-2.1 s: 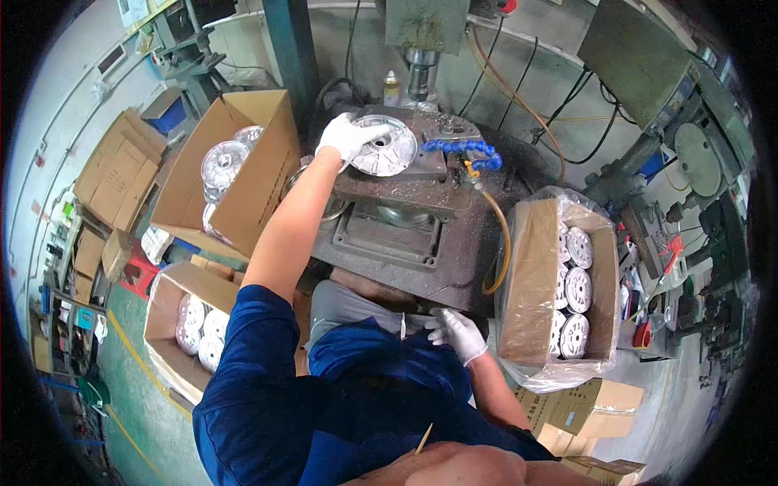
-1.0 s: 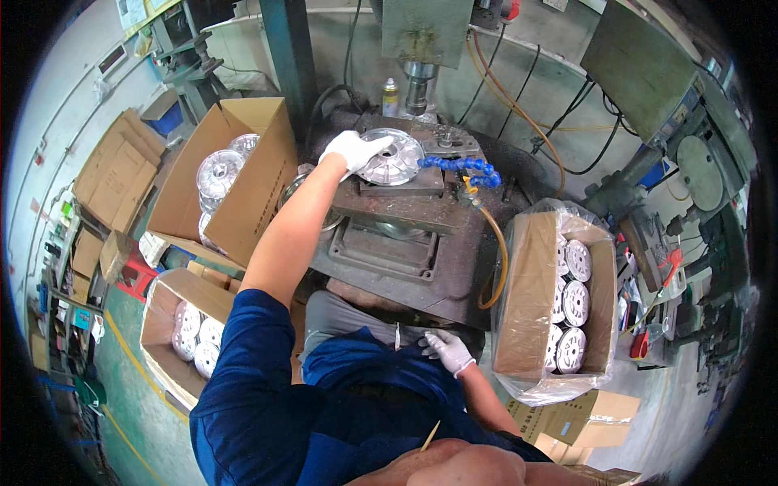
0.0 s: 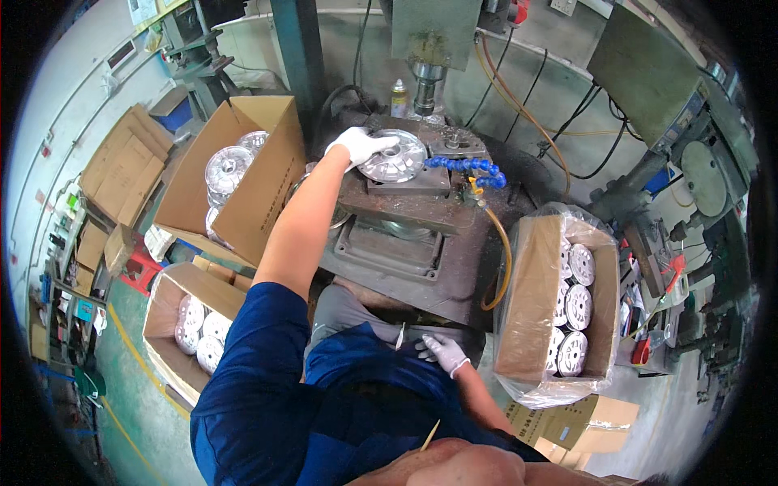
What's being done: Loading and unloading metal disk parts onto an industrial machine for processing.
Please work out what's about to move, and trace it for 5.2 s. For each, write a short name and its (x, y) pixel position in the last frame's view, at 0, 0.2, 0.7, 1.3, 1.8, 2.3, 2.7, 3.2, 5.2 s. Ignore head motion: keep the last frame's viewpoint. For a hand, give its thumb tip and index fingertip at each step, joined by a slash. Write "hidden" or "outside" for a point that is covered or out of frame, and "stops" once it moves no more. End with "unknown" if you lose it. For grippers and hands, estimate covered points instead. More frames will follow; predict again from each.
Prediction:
round silver metal disk: (393, 156) (395, 157) (397, 158) (394, 157) (390, 157) (390, 152) (324, 195) (423, 333) hidden
left hand: (397, 146)/(369, 138) (396, 145)/(374, 141) (396, 144)/(375, 145) (394, 144)/(377, 142) (390, 143)/(377, 140) (383, 122)/(369, 125) (306, 177)/(324, 175) (404, 306)/(407, 319) (196, 342)/(201, 340)
right hand: (424, 337)/(420, 338) (437, 327)/(421, 331) (438, 325)/(423, 330) (439, 326)/(423, 331) (438, 325)/(423, 329) (440, 325)/(424, 329) (438, 331)/(424, 332) (453, 334)/(451, 320) (505, 296)/(502, 294)

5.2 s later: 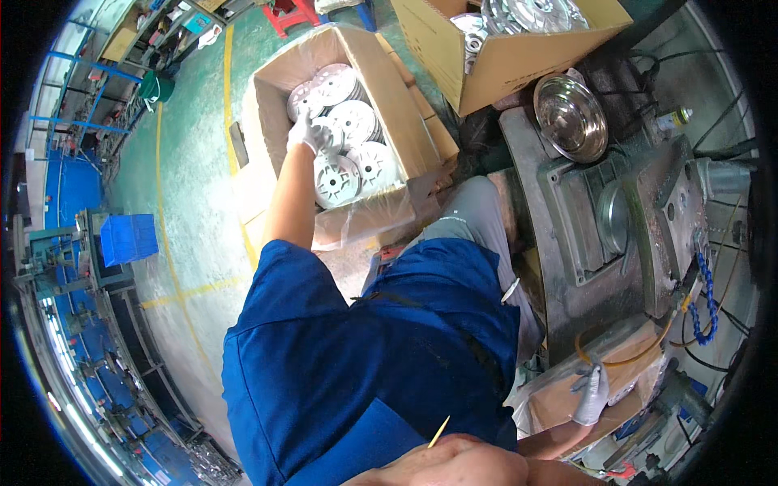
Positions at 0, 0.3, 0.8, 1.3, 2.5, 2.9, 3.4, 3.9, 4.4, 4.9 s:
round silver metal disk: (306, 102) (306, 102) (303, 105) (376, 73) (691, 209) (683, 198) (682, 204) (680, 198) stops
left hand: (311, 116)/(317, 116) (308, 90)/(322, 94) (314, 86)/(318, 87) (330, 95)/(340, 91) (687, 176)/(674, 149) (680, 173)/(667, 145) (679, 182)/(653, 150) (680, 180)/(660, 150) (679, 178)/(659, 148) (677, 177)/(655, 145)
right hand: (600, 368)/(595, 356) (592, 367)/(588, 357) (583, 366)/(582, 359) (569, 338)/(557, 327) (560, 324)/(552, 309) (538, 333)/(531, 321) (536, 324)/(532, 312) (531, 317)/(524, 308) (529, 305)/(515, 295) (527, 302)/(509, 295)

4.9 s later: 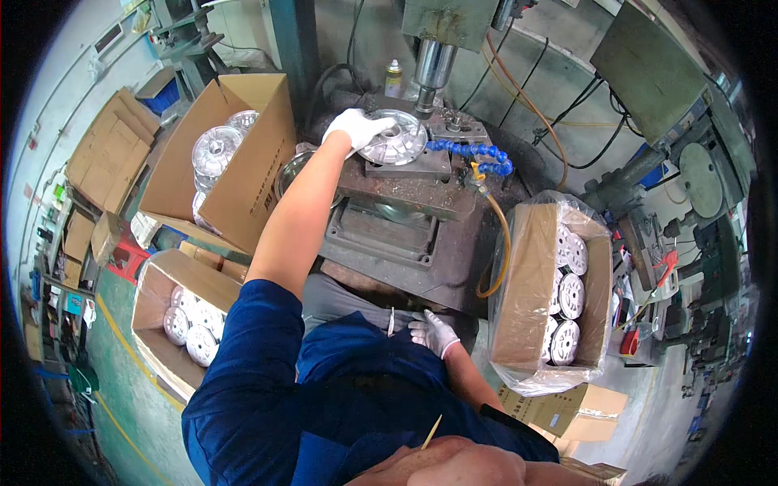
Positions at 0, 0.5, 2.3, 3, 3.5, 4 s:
round silver metal disk: (393, 137) (393, 137) (361, 304) (558, 292) (550, 286) hidden
left hand: (392, 125)/(367, 127) (391, 125)/(367, 126) (340, 279)/(352, 281) (347, 265)/(349, 276) (280, 268)/(287, 275) (159, 317)/(171, 320)
right hand: (426, 311)/(411, 321) (428, 311)/(413, 319) (400, 322)/(409, 284) (574, 295)/(575, 295) (558, 291)/(564, 298) (599, 288)/(599, 273)

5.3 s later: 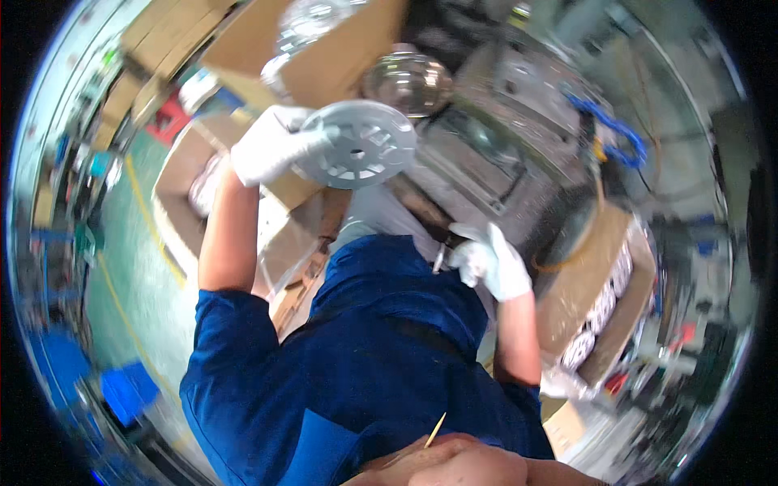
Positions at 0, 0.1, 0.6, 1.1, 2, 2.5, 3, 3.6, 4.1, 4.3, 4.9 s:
round silver metal disk: (357, 145) (406, 149) (474, 199) (508, 78) (514, 73) (515, 70) (514, 70) (518, 73) (516, 68) (496, 57) (521, 60)
left hand: (332, 143)/(332, 140) (390, 160)/(381, 148) (474, 188)/(455, 118) (524, 66)/(502, 42) (533, 73)/(496, 46) (530, 60)/(493, 31) (525, 59)/(490, 43) (524, 60)/(490, 46) (523, 57)/(487, 47) (512, 46)/(482, 39) (539, 59)/(510, 60)
right hand: (496, 228)/(459, 233) (497, 212)/(443, 229) (510, 220)/(501, 201) (496, 258)/(485, 254) (489, 269)/(481, 266) (479, 268)/(472, 267) (453, 256)/(444, 255) (458, 256)/(449, 257) (511, 257)/(504, 240) (570, 228)/(559, 203) (582, 289)/(586, 278)

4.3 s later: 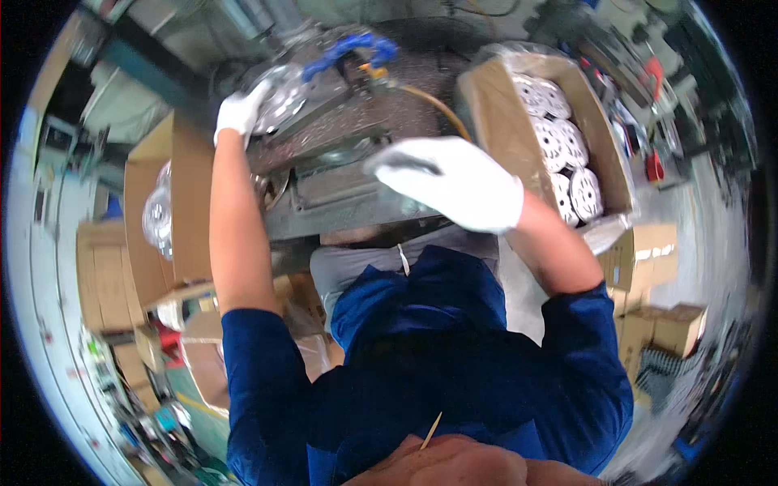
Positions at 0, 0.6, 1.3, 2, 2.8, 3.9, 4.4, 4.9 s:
round silver metal disk: (276, 98) (281, 86) (256, 98) (290, 89) (356, 281) (570, 207) hidden hidden
left hand: (270, 83)/(257, 99) (284, 73)/(281, 91) (257, 78)/(250, 92) (250, 76)/(239, 86) (368, 246)/(382, 255) (277, 254)/(295, 258) (226, 318)/(231, 309) (289, 364)/(275, 356)
right hand: (390, 182)/(375, 167) (455, 214)/(461, 193) (478, 260)/(477, 237) (494, 268)/(494, 249) (395, 271)/(375, 236) (571, 195)/(576, 191) (583, 180)/(587, 174) (475, 215)/(479, 200)

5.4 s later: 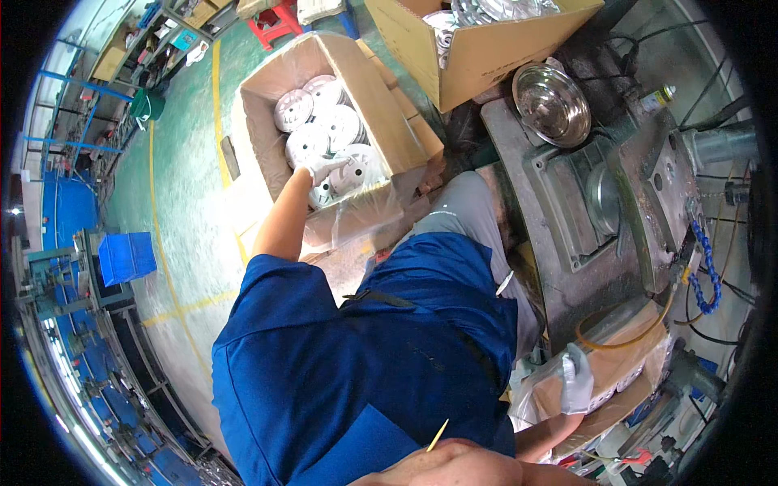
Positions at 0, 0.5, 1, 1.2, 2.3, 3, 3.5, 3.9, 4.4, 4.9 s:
round silver metal disk: (356, 169) (323, 112) (540, 252) (561, 242) (640, 143) stops
left hand: (349, 163)/(334, 163) (288, 111)/(298, 109) (526, 268)/(558, 261) (564, 268)/(612, 215) (670, 154)/(654, 110) (665, 153)/(641, 112) (666, 155)/(645, 122) (665, 154)/(645, 123) (666, 155)/(643, 119) (660, 147)/(640, 117)
right hand: (568, 357)/(572, 348) (560, 347)/(562, 336) (606, 282)/(569, 258) (594, 298)/(589, 281) (532, 317)/(525, 310) (527, 314)/(522, 307) (519, 288)/(504, 282) stops

